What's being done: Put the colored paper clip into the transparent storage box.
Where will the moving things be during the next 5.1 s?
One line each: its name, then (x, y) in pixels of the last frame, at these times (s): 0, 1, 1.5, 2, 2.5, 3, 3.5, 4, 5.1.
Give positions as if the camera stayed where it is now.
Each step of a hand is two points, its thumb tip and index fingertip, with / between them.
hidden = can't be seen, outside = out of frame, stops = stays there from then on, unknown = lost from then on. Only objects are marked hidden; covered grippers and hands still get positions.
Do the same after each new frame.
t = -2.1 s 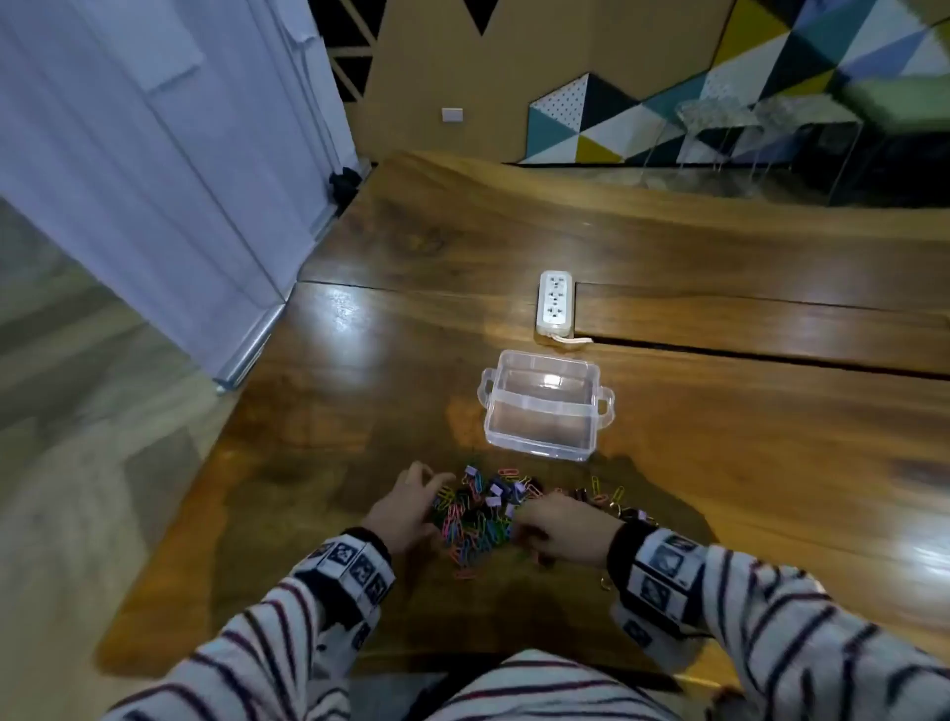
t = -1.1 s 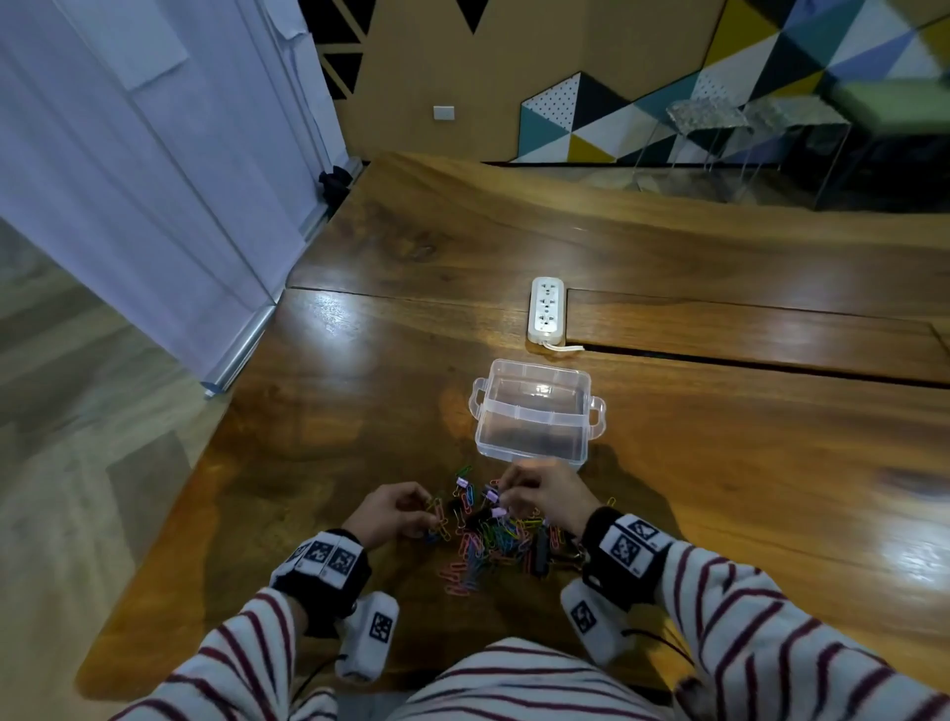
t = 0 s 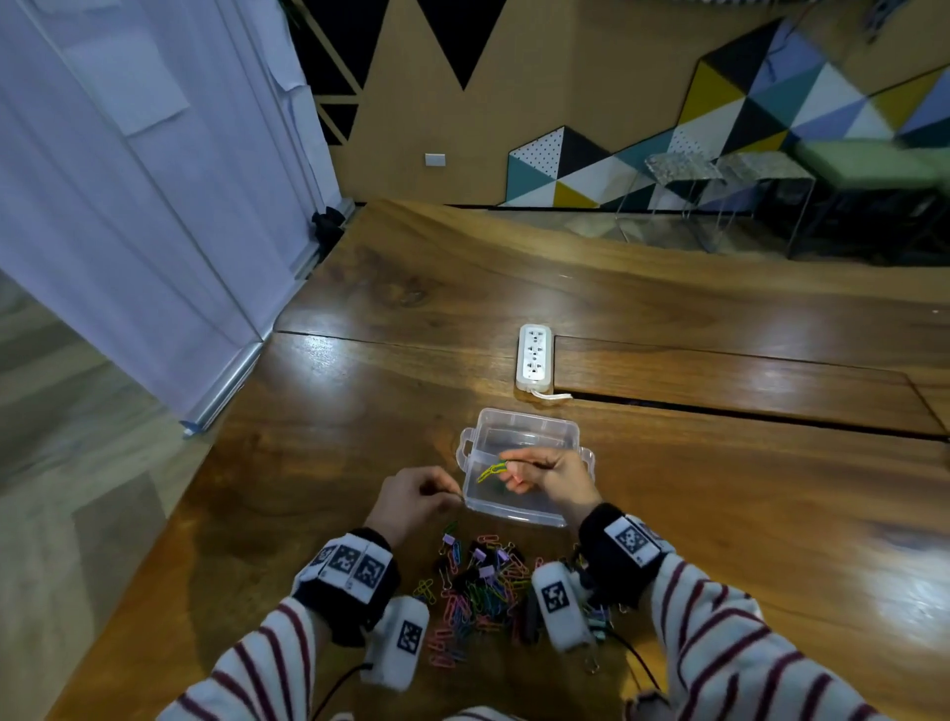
yellow and green paper clips: (491, 471) (479, 491) stops
pink and purple paper clips: hidden hidden hidden (496, 559) (520, 516) (538, 495) (513, 476) (494, 495) (494, 495)
left hand: (456, 498)/(458, 497) (410, 558)/(426, 549) (441, 630)/(451, 590) (444, 618)/(444, 609) (458, 530)/(468, 525) (488, 475)/(499, 468) (415, 602)/(424, 548) (422, 611)/(439, 583) (432, 622)/(444, 609)
right hand: (512, 469)/(502, 458) (503, 536)/(491, 535) (471, 607)/(449, 596) (502, 562)/(497, 559) (523, 512)/(514, 509) (550, 485)/(534, 488) (515, 479)/(506, 469) (504, 618)/(489, 564) (516, 550)/(519, 550)

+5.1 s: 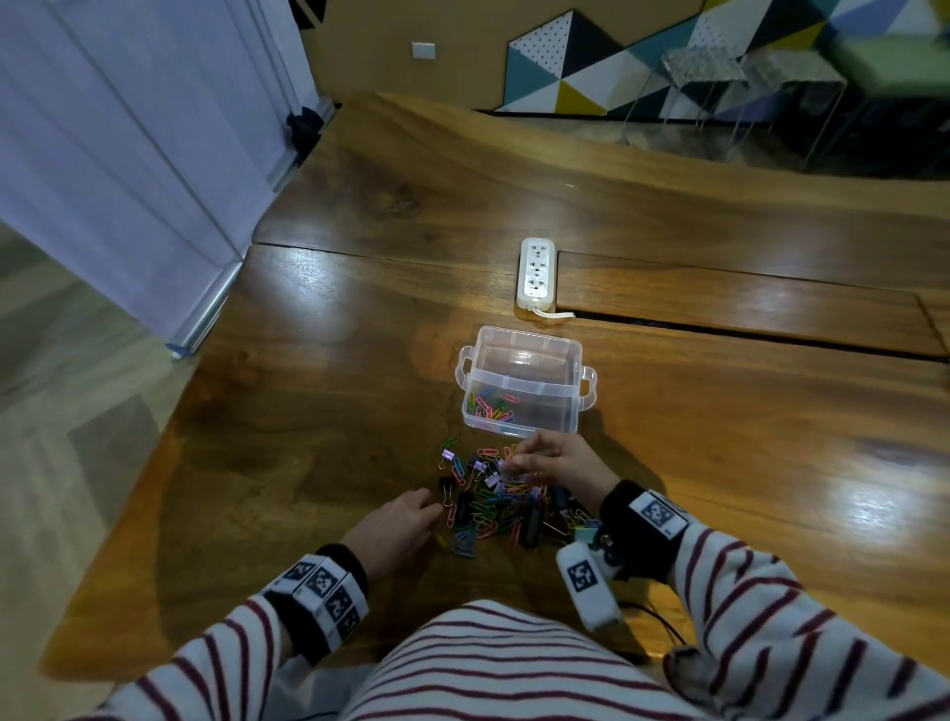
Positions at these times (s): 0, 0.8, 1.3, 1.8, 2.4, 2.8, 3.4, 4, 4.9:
orange and yellow paper clips: hidden (510, 462) (521, 437) (519, 370) (495, 391) (495, 391) (495, 391) hidden hidden
small bunch of colored paper clips: hidden hidden hidden hidden hidden hidden (465, 483) (483, 395) (492, 397)
left hand: (430, 522)/(441, 510) (471, 423)/(473, 421) (491, 376)/(494, 375) (427, 444)/(441, 425) (460, 553)/(480, 506) (474, 511)/(488, 484) (464, 499)/(467, 492) (481, 409)/(485, 393) (448, 537)/(463, 505)
right hand: (513, 456)/(517, 456) (519, 465)/(516, 458) (529, 441)/(520, 431) (513, 379)/(510, 370) (512, 503)/(495, 468) (526, 478)/(510, 463) (531, 461)/(529, 455) (534, 453)/(529, 447) (517, 416)/(512, 406)

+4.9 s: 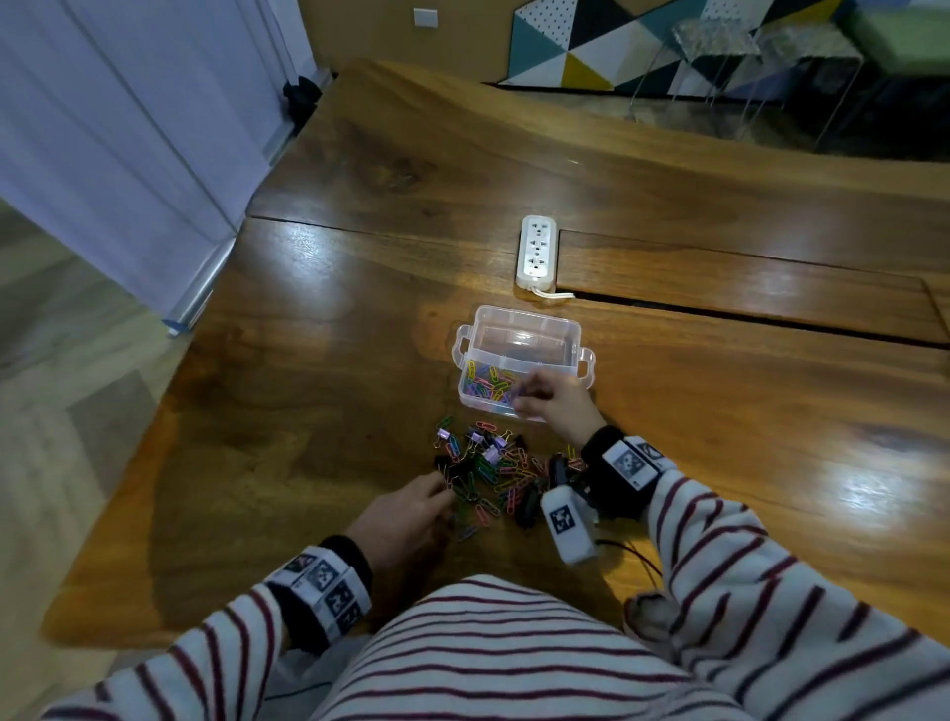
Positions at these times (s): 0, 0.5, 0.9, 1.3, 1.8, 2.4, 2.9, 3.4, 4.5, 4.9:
left hand: (446, 522)/(462, 491) (459, 511)/(484, 487) (455, 499)/(468, 469) (406, 462)/(421, 461) (444, 521)/(440, 479) (439, 506)/(445, 501) (473, 399)/(476, 395) (460, 378)/(470, 371) (474, 466)/(494, 439) (477, 469)/(495, 448)
right hand: (517, 403)/(512, 393) (513, 484)/(501, 453) (522, 472)/(506, 451) (529, 473)/(510, 450) (528, 458)/(522, 445) (523, 453)/(527, 446) (530, 453)/(522, 448) (532, 418)/(527, 417) (515, 472)/(511, 459) (520, 462)/(517, 452)

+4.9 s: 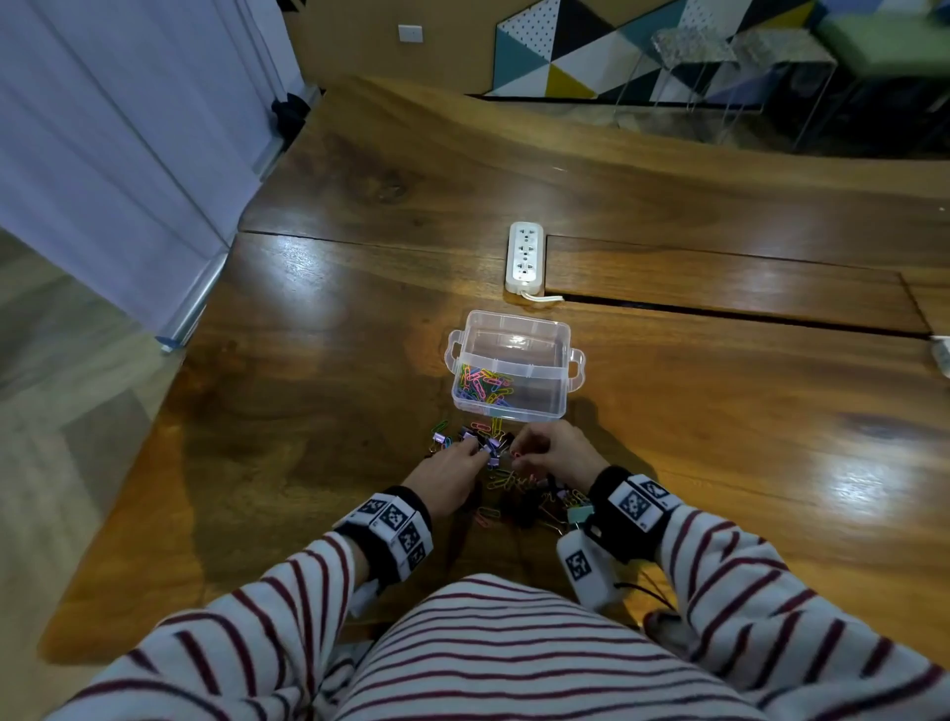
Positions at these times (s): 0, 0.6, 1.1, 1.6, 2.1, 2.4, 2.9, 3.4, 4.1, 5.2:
left hand: (472, 471)/(489, 450) (475, 438)/(482, 436) (473, 374)/(482, 367) (417, 410)/(431, 402) (451, 440)/(458, 412) (446, 452)/(453, 434) (440, 444)/(446, 441) (465, 409)/(471, 397) (481, 382)/(487, 381) (426, 542)/(462, 479)
right hand: (515, 462)/(511, 452) (537, 459)/(528, 455) (543, 434)/(531, 432) (510, 384)/(500, 376) (495, 441)/(476, 413) (500, 457)/(489, 434) (514, 466)/(511, 455) (519, 468)/(523, 455) (506, 461)/(500, 445) (487, 505)/(468, 480)

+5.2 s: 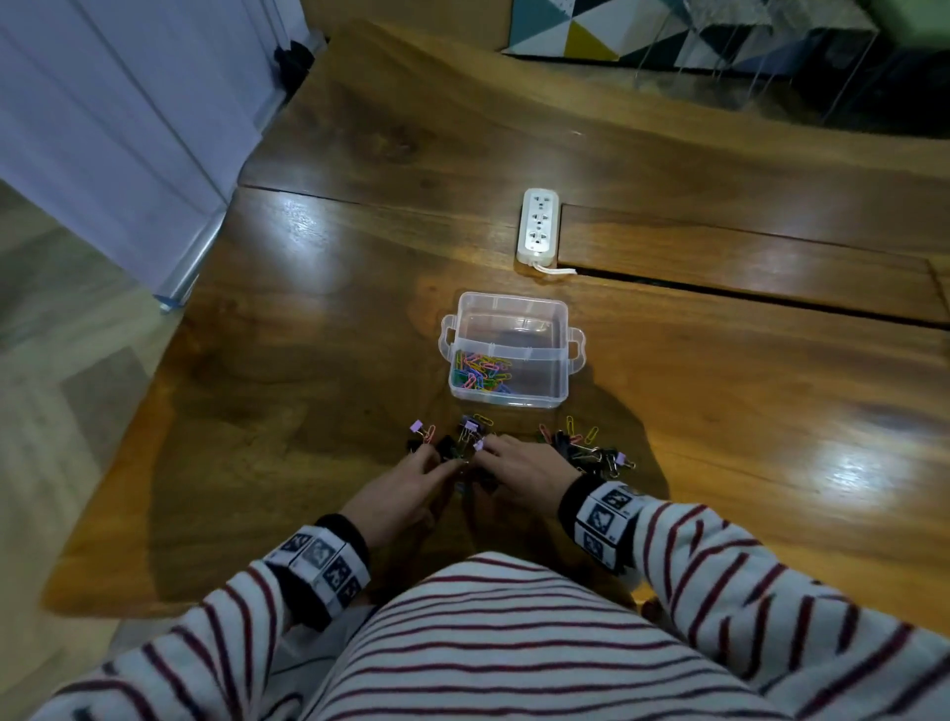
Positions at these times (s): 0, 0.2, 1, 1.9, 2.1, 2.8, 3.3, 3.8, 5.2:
left hand: (426, 513)/(464, 452) (438, 487)/(470, 448) (450, 494)/(466, 449) (431, 488)/(441, 463) (440, 508)/(447, 468) (431, 505)/(436, 484) (410, 474)/(420, 448) (413, 479)/(427, 463) (455, 453)/(473, 428)
right hand: (489, 480)/(471, 454) (495, 473)/(474, 456) (518, 462)/(511, 447) (565, 414)/(554, 402) (569, 397)/(561, 395) (509, 349)/(503, 340) (439, 447)/(429, 421) (453, 447)/(446, 438) (521, 460)/(511, 429)

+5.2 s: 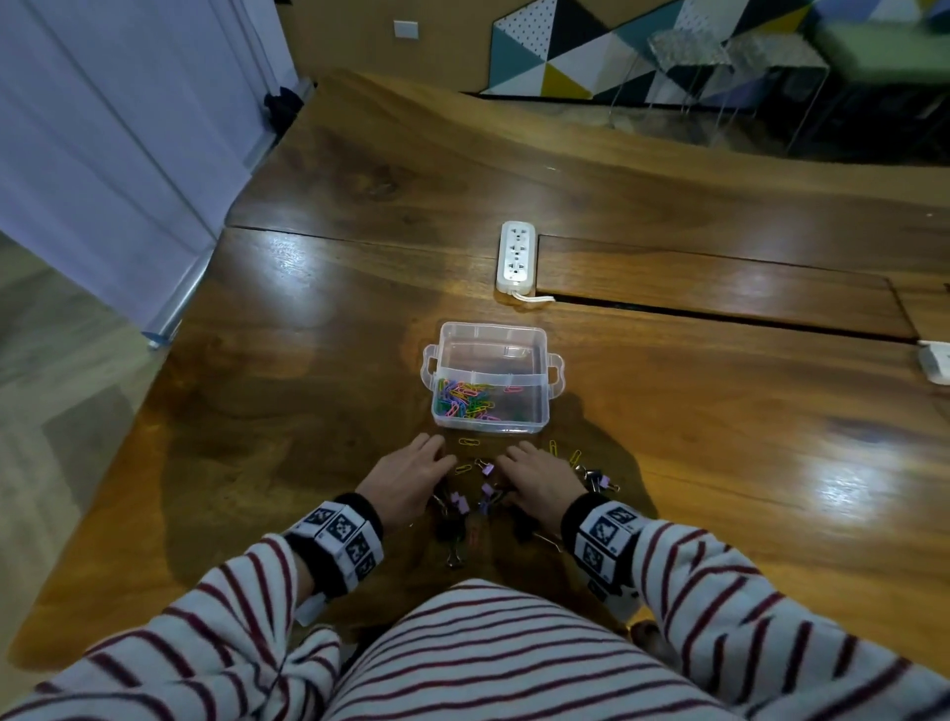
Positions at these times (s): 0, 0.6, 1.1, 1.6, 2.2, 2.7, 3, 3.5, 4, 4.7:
left hand: (439, 482)/(457, 456) (454, 464)/(470, 449) (455, 466)/(466, 456) (455, 476)/(461, 463) (443, 473)/(447, 444) (442, 474)/(451, 465) (469, 438)/(476, 430) (465, 392)/(481, 391) (452, 542)/(485, 534) (463, 505)/(467, 504)
right hand: (505, 486)/(495, 456) (521, 469)/(516, 465) (506, 479)/(502, 475) (500, 489)/(496, 470) (501, 400)/(500, 398) (492, 496)/(474, 484) (490, 504)/(482, 500) (527, 413)/(520, 405) (513, 496)/(501, 473) (520, 478)/(513, 464)

